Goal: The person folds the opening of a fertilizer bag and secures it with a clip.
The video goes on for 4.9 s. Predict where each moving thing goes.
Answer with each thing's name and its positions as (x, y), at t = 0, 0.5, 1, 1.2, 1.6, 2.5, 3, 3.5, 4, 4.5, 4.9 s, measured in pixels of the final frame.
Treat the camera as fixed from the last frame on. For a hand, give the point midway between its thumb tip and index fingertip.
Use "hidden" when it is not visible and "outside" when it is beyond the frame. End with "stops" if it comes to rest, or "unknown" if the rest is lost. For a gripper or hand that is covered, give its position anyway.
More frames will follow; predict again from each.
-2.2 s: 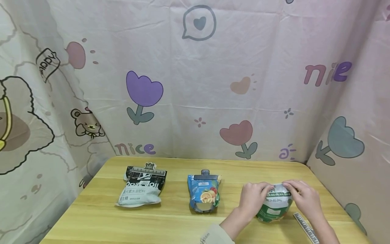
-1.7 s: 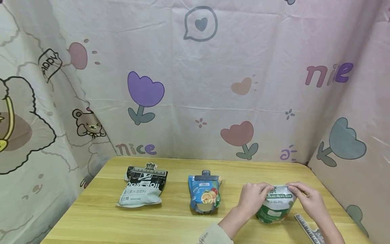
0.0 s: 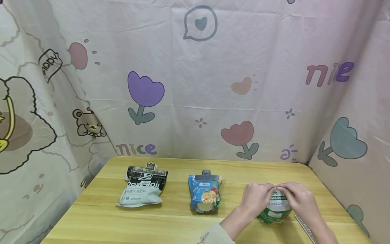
left hand: (274, 190) (274, 194) (273, 195) (272, 195) (269, 194) (267, 193) (264, 190) (272, 190) (272, 190) (270, 190) (268, 190)
right hand: (277, 190) (282, 195) (282, 195) (284, 194) (289, 193) (291, 191) (293, 189) (277, 192) (279, 193) (284, 192) (289, 192)

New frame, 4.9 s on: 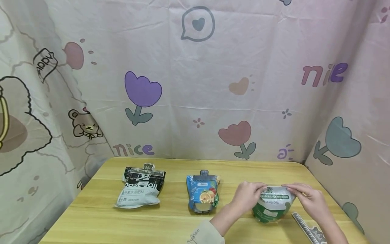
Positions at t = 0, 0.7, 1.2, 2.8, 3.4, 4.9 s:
right hand: (286, 191) (274, 194) (279, 194) (291, 192) (290, 190) unknown

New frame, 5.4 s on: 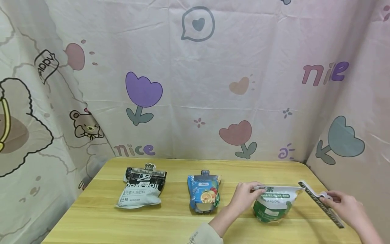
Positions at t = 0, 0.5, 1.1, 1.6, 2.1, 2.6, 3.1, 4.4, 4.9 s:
piano-key patterned bag clip: (321, 204) (320, 178) (306, 171) (289, 178) (271, 185) (271, 186) (273, 189) (280, 188) (279, 187)
left hand: (264, 191) (264, 191) (264, 191) (264, 191) (264, 192) (264, 194) (264, 195) (263, 196) (263, 202)
right hand: (323, 195) (327, 180) (317, 173) (298, 178) (274, 185) stops

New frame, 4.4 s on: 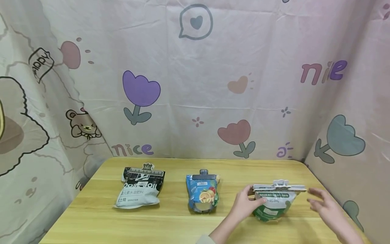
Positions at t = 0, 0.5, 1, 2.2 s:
green and white fertilizer bag: (272, 204) (272, 203) (269, 196) (270, 193)
piano-key patterned bag clip: (279, 188) (278, 186) (271, 174) (263, 175)

